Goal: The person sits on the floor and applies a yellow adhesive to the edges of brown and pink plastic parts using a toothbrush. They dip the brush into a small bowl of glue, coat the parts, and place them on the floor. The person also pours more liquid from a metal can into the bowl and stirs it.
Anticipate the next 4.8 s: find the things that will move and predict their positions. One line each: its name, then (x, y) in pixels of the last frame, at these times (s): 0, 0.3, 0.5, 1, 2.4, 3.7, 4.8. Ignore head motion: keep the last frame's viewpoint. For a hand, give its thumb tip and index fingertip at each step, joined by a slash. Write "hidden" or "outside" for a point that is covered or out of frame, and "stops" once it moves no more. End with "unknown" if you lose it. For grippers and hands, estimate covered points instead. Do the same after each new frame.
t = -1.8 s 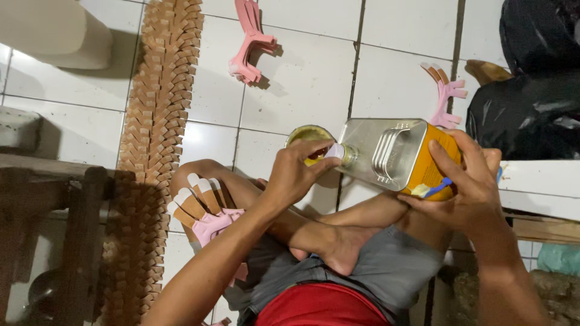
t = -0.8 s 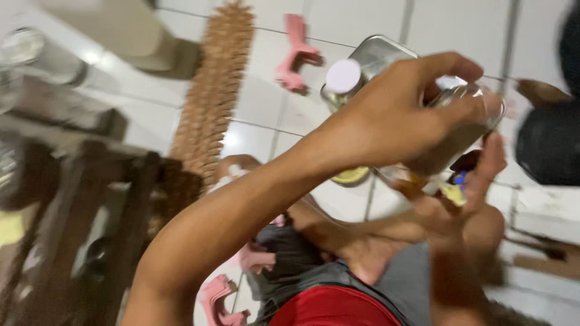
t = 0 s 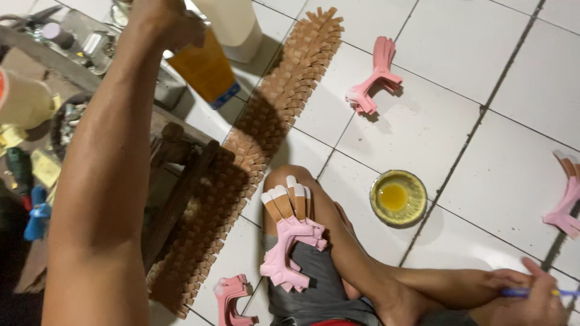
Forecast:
metal can with orange label: (199, 56) (205, 72) (209, 83) stops
blue toothbrush: (535, 292) (450, 239) (406, 208) (406, 204) (407, 199) (401, 199) (390, 204)
right hand: (531, 273)/(527, 267) (443, 249)/(444, 239) (417, 227)/(417, 210) (415, 214)/(409, 205) (414, 216)/(410, 205) (410, 218)/(406, 211) (401, 215)/(398, 206)

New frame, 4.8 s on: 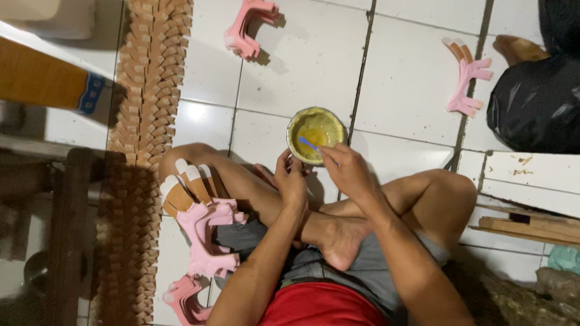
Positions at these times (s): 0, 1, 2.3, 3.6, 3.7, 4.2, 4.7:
blue toothbrush: (314, 148) (338, 147) (334, 145) (349, 155) (350, 152) (355, 154) (442, 175)
pink strap with brown tab: hidden hidden hidden (199, 228) (200, 228) (240, 233) (296, 224)
left hand: (297, 157)/(293, 147) (299, 156)/(294, 146) (299, 155)/(292, 141) (204, 240)/(195, 238) (200, 243)/(194, 240) (234, 234)/(230, 220) (288, 201)/(299, 189)
right hand: (327, 155)/(322, 146) (340, 153)/(337, 145) (336, 152)/(334, 145) (361, 169)/(357, 158) (363, 168)/(359, 152) (368, 169)/(363, 155) (462, 188)/(447, 176)

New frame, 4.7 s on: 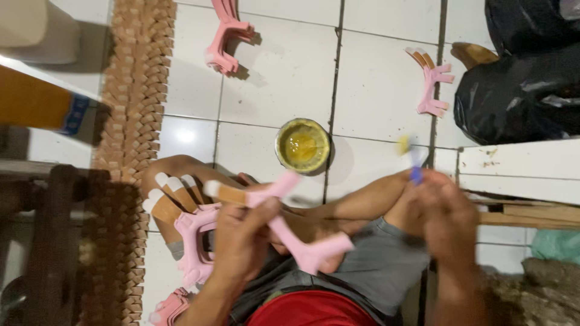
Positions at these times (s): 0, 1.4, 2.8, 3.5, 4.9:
blue toothbrush: (414, 168) (390, 179) (377, 192) (347, 193) (460, 169)
pink strap with brown tab: (279, 225) (282, 212) (285, 204) (254, 192) (279, 158)
left hand: (271, 202)/(281, 191) (274, 182)/(287, 177) (309, 203)/(315, 197) (302, 201)/(312, 186) (288, 172)/(308, 159)
right hand: (433, 179)/(419, 169) (397, 196)/(377, 182) (348, 206)/(345, 201) (367, 206)/(361, 190) (463, 183)/(461, 171)

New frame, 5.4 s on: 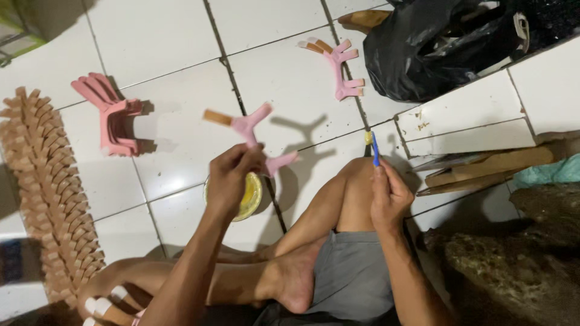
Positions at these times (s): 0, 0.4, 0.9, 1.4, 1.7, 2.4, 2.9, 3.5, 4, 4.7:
blue toothbrush: (375, 156) (371, 166) (362, 175) (362, 170) (363, 158) (285, 164) (262, 220) (254, 248) (255, 197) (348, 154)
pink strap with brown tab: (254, 145) (337, 93) (336, 90) (336, 90) (342, 88) stops
pink strap with brown tab: hidden hidden hidden hidden hidden outside outside outside (193, 325) (213, 303)
left hand: (255, 152)/(261, 150) (329, 94)/(334, 97) (330, 90)/(332, 97) (327, 90)/(325, 94) (291, 135)/(288, 128) outside outside/(166, 325) (214, 304)/(220, 272) (179, 305)/(182, 278) (195, 277)/(205, 262)
right hand: (379, 170)/(380, 159) (375, 181)/(377, 171) (367, 187)/(370, 179) (369, 182)/(369, 176) (370, 173)/(370, 163) (294, 177)/(288, 165) (279, 229)/(266, 218) (271, 257)/(255, 244) (269, 207)/(260, 193) (347, 171)/(345, 162)

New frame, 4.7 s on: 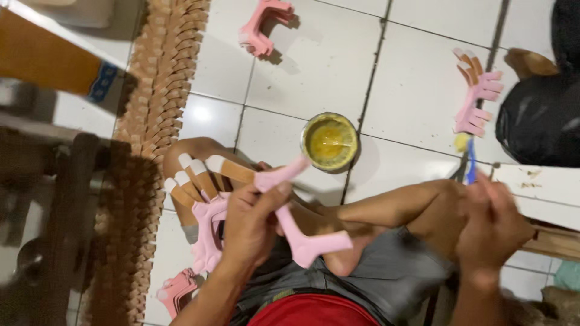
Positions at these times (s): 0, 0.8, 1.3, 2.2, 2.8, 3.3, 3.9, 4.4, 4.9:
blue toothbrush: (471, 167) (371, 173) (387, 187) (403, 169) (465, 193) (449, 199) (447, 201) (449, 195) (451, 154)
pink strap with brown tab: (285, 219) (323, 240) (308, 194) (317, 176) (417, 122) (461, 119) (459, 118) (464, 117) (464, 117)
left hand: (283, 189)/(293, 182) (321, 200)/(333, 193) (342, 210)/(338, 172) (332, 191)/(334, 163) (390, 120)/(385, 114) (437, 112)/(435, 117) (440, 111)/(431, 115) (419, 113)/(414, 116) (256, 121)/(255, 120)
right hand: (460, 180)/(459, 172) (389, 198)/(384, 181) (376, 209)/(376, 192) (412, 190)/(411, 175) (456, 207)/(463, 197) (443, 212)/(447, 203) (443, 213)/(446, 203) (443, 210)/(445, 200) (447, 170)/(451, 158)

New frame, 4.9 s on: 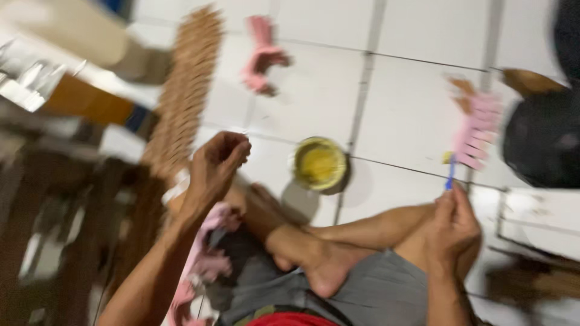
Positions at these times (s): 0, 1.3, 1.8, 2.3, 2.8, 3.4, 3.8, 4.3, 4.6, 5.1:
blue toothbrush: (450, 177) (399, 168) (345, 209) (345, 176) (406, 178) (344, 195) (352, 210) (341, 211) (340, 209) (379, 210)
pair of pink straps with brown tabs: hidden (214, 275) (288, 241) (236, 220) (225, 227) (281, 251) (280, 251) (283, 234) (283, 233) (277, 218)
left hand: (247, 146)/(247, 145) (223, 269)/(236, 241) (280, 225)/(291, 209) (226, 201)/(241, 188) (215, 193)/(233, 180) (293, 212)/(308, 202) (293, 215)/(308, 198) (285, 198)/(293, 168) (285, 197)/(293, 169) (276, 186)/(281, 161)
right hand: (447, 194)/(451, 181) (394, 183)/(391, 176) (320, 217)/(322, 213) (350, 181)/(347, 171) (410, 197)/(410, 181) (357, 215)/(353, 196) (360, 213)/(355, 196) (354, 222)/(349, 204) (358, 222)/(352, 204) (364, 219)/(355, 205)

